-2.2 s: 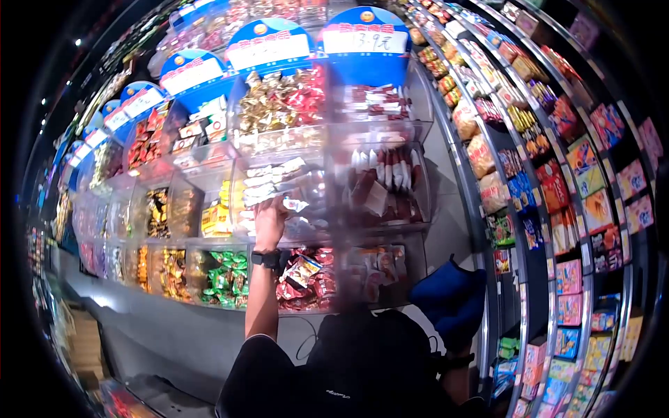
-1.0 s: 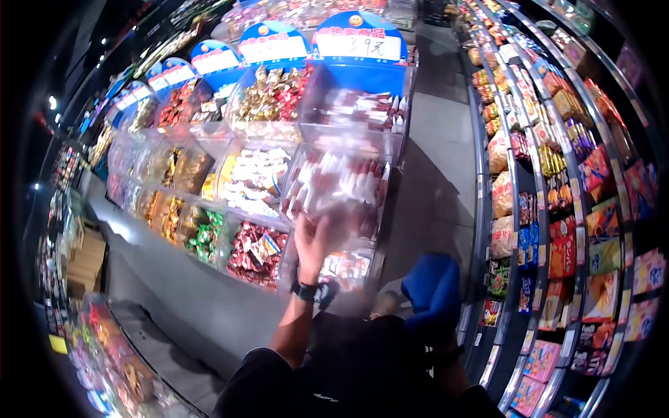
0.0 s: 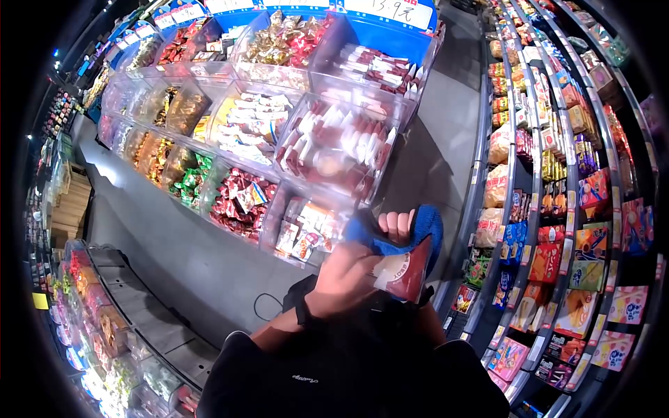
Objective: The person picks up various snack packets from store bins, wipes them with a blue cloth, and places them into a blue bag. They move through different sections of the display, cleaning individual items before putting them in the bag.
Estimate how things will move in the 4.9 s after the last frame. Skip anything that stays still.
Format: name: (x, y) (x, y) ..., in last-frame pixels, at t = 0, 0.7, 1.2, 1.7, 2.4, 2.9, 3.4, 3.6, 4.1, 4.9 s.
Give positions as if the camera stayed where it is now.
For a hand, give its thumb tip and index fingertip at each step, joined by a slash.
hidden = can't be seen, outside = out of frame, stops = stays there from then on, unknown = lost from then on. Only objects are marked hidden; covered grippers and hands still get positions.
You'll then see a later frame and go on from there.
blue cloth: (416, 232) (382, 289) (406, 280) (401, 281) (407, 287) (350, 251) (357, 262) (342, 273) (347, 273) (354, 243)
maroon and white snack packet: (402, 272) (381, 263) (324, 161) (330, 164) stops
white snack packet with pink logo: hidden hidden hidden hidden (317, 217) (342, 234) (326, 233) (326, 246) (336, 248) (293, 236)
left hand: (375, 282)/(379, 257) (358, 255)/(364, 253) (308, 166)/(307, 153) (312, 232)/(312, 225) (320, 233)/(312, 232) (339, 247)/(339, 234) (318, 244)/(325, 225) (320, 244)/(323, 214) (325, 270)/(330, 246) (294, 243)/(292, 238)
right hand: (421, 222)/(412, 238) (392, 243)/(379, 237) (415, 288)/(414, 271) (408, 306)/(418, 292) (405, 319)/(417, 310) (341, 237)/(350, 220) (325, 250)/(341, 229) (309, 262)/(326, 235) (327, 263)/(345, 236) (372, 238)/(373, 217)

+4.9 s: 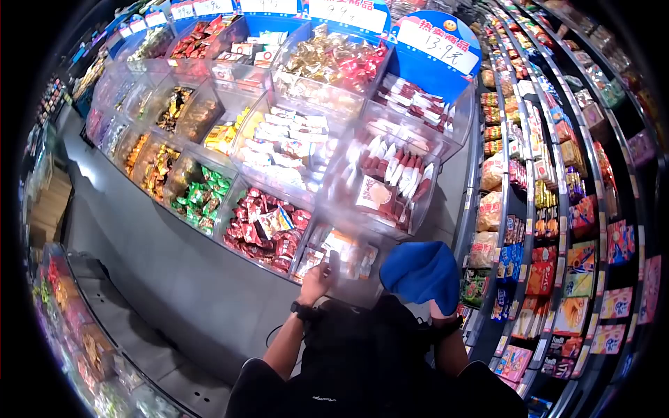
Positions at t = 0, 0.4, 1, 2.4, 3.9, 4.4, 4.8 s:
blue cloth: (420, 274) (436, 254) (498, 216) (502, 211) (493, 215) (513, 174) (533, 151)
maroon and white snack packet: (375, 195) (375, 195) (379, 192) (481, 198) (393, 201) (413, 188) (413, 188)
left hand: (336, 273)/(330, 268) (334, 269)/(328, 261) (379, 199)/(357, 190) (482, 216)/(478, 188) (397, 212)/(380, 194) (468, 156)/(462, 146) (512, 135)/(512, 128)
right hand: (441, 269)/(436, 250) (450, 250)/(449, 238) (501, 214)/(497, 209) (496, 212)/(489, 202) (493, 205)/(495, 195) (514, 162)/(506, 162) (533, 141)/(528, 142)

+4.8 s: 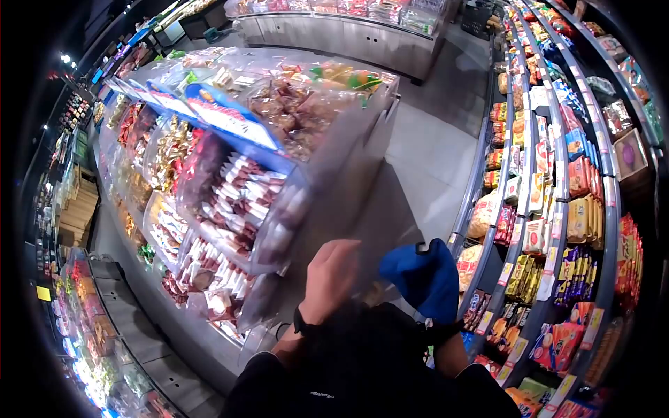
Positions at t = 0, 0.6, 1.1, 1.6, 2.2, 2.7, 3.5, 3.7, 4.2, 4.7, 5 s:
blue cloth: (423, 278) (474, 174) (492, 77) (492, 35) (463, 10) (454, 4) outside outside outside outside outside
green-label bamboo shoot packet: hidden hidden hidden (422, 19) (422, 19) (422, 19) (422, 19) (424, 20) (425, 8) outside outside
left hand: (352, 256)/(354, 244) (423, 161)/(422, 153) (463, 72)/(464, 58) (465, 42)/(467, 39) (431, 13)/(431, 12) (425, 11)/(425, 12) (422, 28)/(421, 23) (423, 24)/(423, 21) (422, 8)/(421, 10) outside outside
right hand: (436, 252)/(419, 256) (463, 161)/(467, 157) (482, 71)/(490, 73) (487, 35)/(491, 34) (461, 10)/(463, 7) (452, 4)/(456, 1) outside outside outside outside outside

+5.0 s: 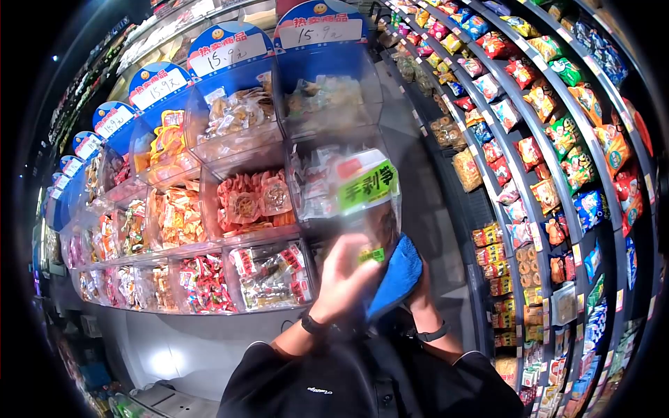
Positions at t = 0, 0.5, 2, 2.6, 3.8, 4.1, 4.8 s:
blue cloth: (397, 276) (413, 284) (409, 262) (397, 272) (402, 275) (405, 273) (404, 262)
green-label bamboo shoot packet: (368, 204) (355, 227) (345, 217) (400, 200) (404, 234) (402, 235) (426, 228)
left hand: (377, 263)/(367, 243) (388, 268)/(380, 265) (383, 257)/(376, 258) (388, 259)/(376, 226) (397, 261)/(391, 262) (392, 262)/(387, 263) (390, 281)/(393, 261)
right hand: (389, 265)/(393, 254) (403, 274)/(403, 259) (419, 251)/(413, 249) (383, 261)/(381, 238) (397, 269)/(406, 258) (403, 266)/(409, 257) (421, 240)/(424, 227)

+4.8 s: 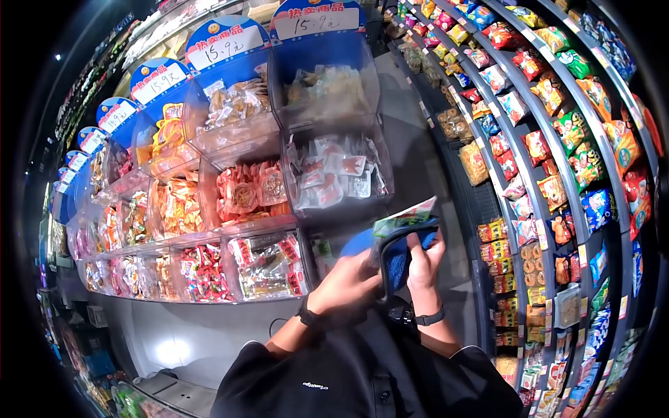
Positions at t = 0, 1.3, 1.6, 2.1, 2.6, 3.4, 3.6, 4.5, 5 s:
blue cloth: (391, 256) (454, 243) (467, 244) (466, 235) (399, 214) (422, 241) (419, 233) (455, 240) (448, 235)
green-label bamboo shoot packet: (402, 222) (359, 249) (352, 250) stops
small silver and red snack packet: hidden hidden (322, 179) (311, 167) (416, 250) (417, 251) (413, 239) (319, 185) (322, 190)
left hand: (377, 275)/(382, 255) (346, 257)/(339, 255) (331, 189)/(316, 183) (319, 176)/(312, 174) (422, 241)/(416, 224) (407, 240)/(397, 226) (412, 244)/(405, 233) (311, 178)/(293, 171) (359, 265)/(340, 255)
right hand: (410, 233)/(414, 220) (466, 251)/(461, 236) (470, 237)/(464, 224) (469, 223)/(463, 211) (420, 216)/(412, 204) (419, 227)/(415, 221) (417, 218)/(412, 213) (460, 237)/(450, 232) (453, 235)/(445, 228)

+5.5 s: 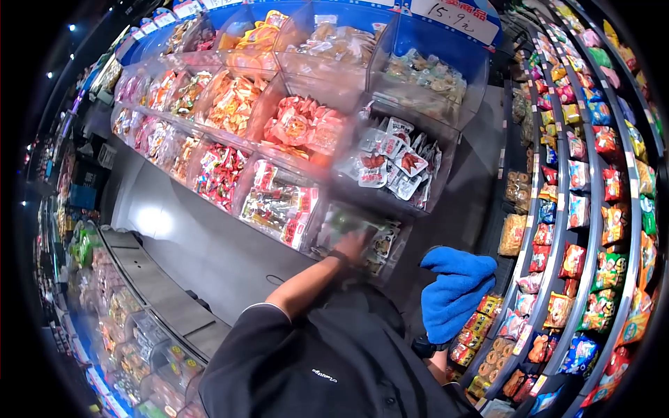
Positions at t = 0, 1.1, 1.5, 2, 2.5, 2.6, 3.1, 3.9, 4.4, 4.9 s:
blue cloth: (456, 289) (350, 246) (308, 223) (231, 176) (231, 185) (222, 181) (238, 188) (247, 200) (280, 193) (296, 204)
red-label bamboo shoot packet: hidden (292, 199) (270, 170) (239, 127) (225, 122) (226, 122) (251, 130) (260, 180) (262, 144) (295, 154)
left hand: (364, 261)/(365, 230) (283, 204)/(281, 181) (260, 186)/(263, 178) (222, 157)/(238, 152) (205, 164)/(218, 147) (208, 167)/(216, 147) (217, 181)/(221, 167) (231, 183)/(230, 187) (236, 193)/(262, 191) (256, 208)/(268, 203)
right hand: (460, 294)/(459, 283) (357, 251)/(367, 239) (297, 234)/(311, 219) (234, 186)/(240, 161) (221, 184)/(233, 165) (213, 177)/(225, 159) (231, 175)/(248, 169) (241, 219)/(252, 197) (277, 191)/(289, 182) (283, 212)/(302, 187)

